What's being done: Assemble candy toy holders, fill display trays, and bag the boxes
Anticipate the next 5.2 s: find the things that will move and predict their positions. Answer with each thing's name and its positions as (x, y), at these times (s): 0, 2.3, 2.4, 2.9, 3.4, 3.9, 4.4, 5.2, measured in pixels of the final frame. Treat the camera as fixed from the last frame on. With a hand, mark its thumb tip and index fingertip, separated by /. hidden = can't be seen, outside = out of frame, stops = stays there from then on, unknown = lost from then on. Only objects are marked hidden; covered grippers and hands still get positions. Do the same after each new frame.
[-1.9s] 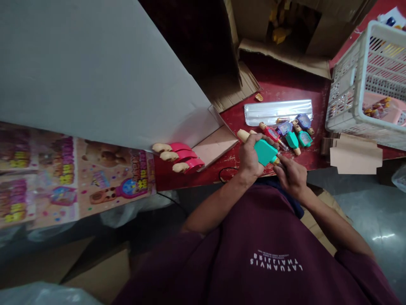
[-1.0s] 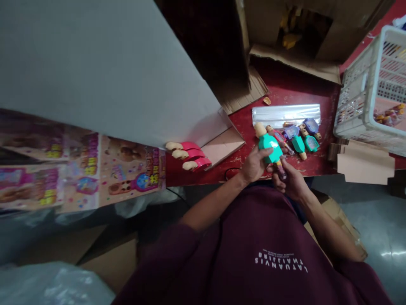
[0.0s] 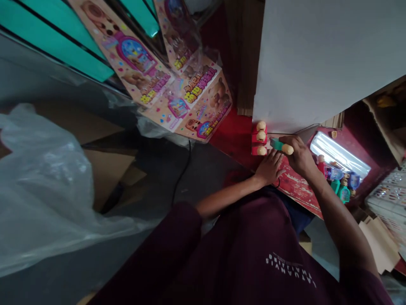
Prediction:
green bear-topped candy toy holder: (278, 146) (273, 135) stops
green bear-topped candy toy holder: (335, 186) hidden (372, 205) (358, 203) (354, 203) (351, 200) (336, 193) (278, 152)
clear candy tube with yellow cap: hidden hidden (369, 230) (353, 226) (344, 224) (340, 218) (329, 208) hidden

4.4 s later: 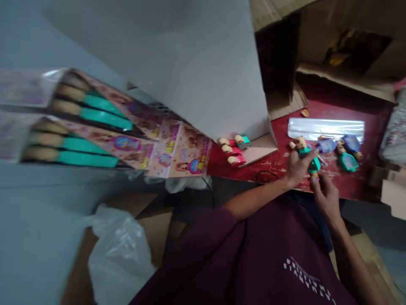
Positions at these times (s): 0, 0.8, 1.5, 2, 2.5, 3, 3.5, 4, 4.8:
green bear-topped candy toy holder: (311, 159) (250, 152) (245, 146) stops
green bear-topped candy toy holder: (348, 161) (348, 161) (348, 161) (348, 161) (352, 167) (335, 183) (319, 196) (312, 196) (304, 193)
clear candy tube with yellow cap: hidden hidden hidden hidden outside (368, 190) (339, 202) (329, 205) (319, 201)
left hand: (318, 148)/(309, 155) (218, 154)/(217, 138) (237, 163)/(221, 147) (333, 165)/(344, 158) (346, 171)/(352, 161) (340, 199)/(339, 174) (316, 206)/(320, 185) (307, 204)/(314, 189) (299, 194)/(307, 184)
right hand: (309, 178)/(311, 172) (254, 153)/(249, 149) (267, 143)/(267, 138) outside outside (360, 192)/(358, 181) (340, 209)/(333, 198) (326, 204)/(326, 211) (313, 196)/(310, 201)

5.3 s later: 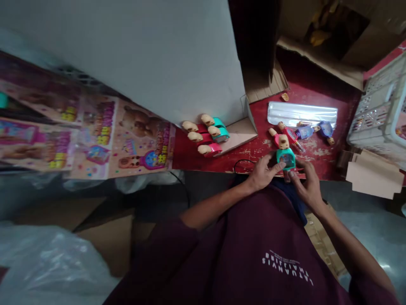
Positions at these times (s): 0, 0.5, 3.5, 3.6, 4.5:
green bear-topped candy toy holder: (286, 158) (240, 147) (225, 139) stops
red bear-topped candy toy holder: (290, 135) (290, 135) (314, 151) (308, 156) (266, 160)
clear candy tube with yellow cap: (287, 175) (217, 146) hidden hidden hidden
left hand: (287, 164)/(287, 156) (197, 153)/(171, 135) (320, 160)/(311, 151) (315, 159)/(310, 152) (262, 162)/(273, 151)
right hand: (290, 173)/(291, 163) (240, 152)/(238, 143) unknown

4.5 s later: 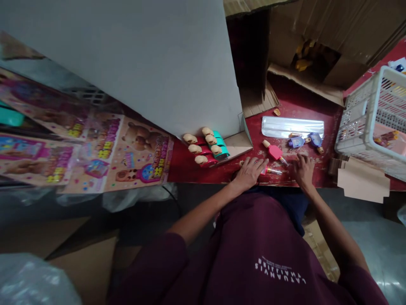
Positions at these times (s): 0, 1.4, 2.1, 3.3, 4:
red bear-topped candy toy holder: (261, 169) (231, 140) (226, 131) stops
pink-red bear-topped candy toy holder: (275, 152) (275, 152) (275, 152) (229, 143) hidden
left hand: (258, 171)/(268, 160) (212, 149)/(213, 133) (214, 149)/(210, 129) (216, 136)/(221, 120) (222, 138)/(229, 130)
right hand: (293, 161)/(294, 155) (230, 140)/(226, 136) (244, 140)/(245, 127) (233, 144)/(226, 139) (289, 135)/(288, 132)

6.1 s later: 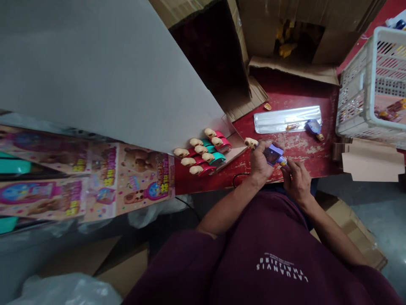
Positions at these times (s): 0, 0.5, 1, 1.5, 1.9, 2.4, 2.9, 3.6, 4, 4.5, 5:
purple bear-topped candy toy holder: (273, 154) (272, 159) (269, 159) (272, 159) (276, 164) (275, 161) (275, 161) (273, 163) stops
clear candy tube with yellow cap: (286, 167) (285, 172) (282, 172) (285, 176) (287, 177) (287, 176) (283, 174) (282, 175) (280, 174) (280, 174) (275, 179)
left hand: (270, 140)/(270, 143) (270, 145)/(270, 148) (267, 147)/(269, 149) (272, 146)/(271, 148) (278, 152)/(275, 155) (276, 147)/(275, 150) (278, 147)/(276, 151) (277, 150)/(275, 155) (275, 146)/(272, 152) (276, 142)/(272, 149) (286, 151)/(279, 152)
right hand: (283, 170)/(285, 158) (282, 175)/(279, 164) (279, 175)/(276, 168) (284, 165)/(277, 177) (280, 180)/(282, 171) (278, 174)/(280, 170) (279, 173)/(280, 173) (278, 174)/(277, 176) (276, 173)/(276, 172) (278, 168)/(273, 174) (275, 168)/(279, 149)

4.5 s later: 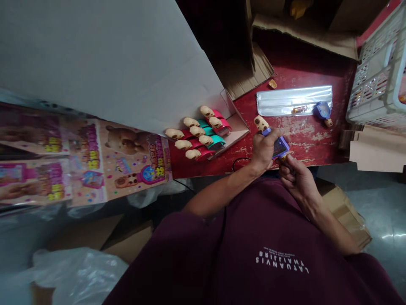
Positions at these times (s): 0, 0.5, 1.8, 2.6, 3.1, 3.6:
purple bear-topped candy toy holder: (279, 146) (279, 146) (273, 132) (231, 137) (228, 137) (221, 133)
clear candy tube with yellow cap: (287, 162) (281, 167) (254, 156) (217, 140) hidden hidden
left hand: (286, 125)/(280, 134) (297, 136)/(288, 137) (255, 163)/(255, 155) (206, 135)/(202, 117) (206, 135)/(203, 118) (206, 136)/(205, 120)
right hand: (287, 155)/(279, 162) (282, 155)/(288, 134) (272, 136)/(277, 125) (238, 136)/(229, 134) (233, 136)/(227, 135) (224, 137)/(222, 115)

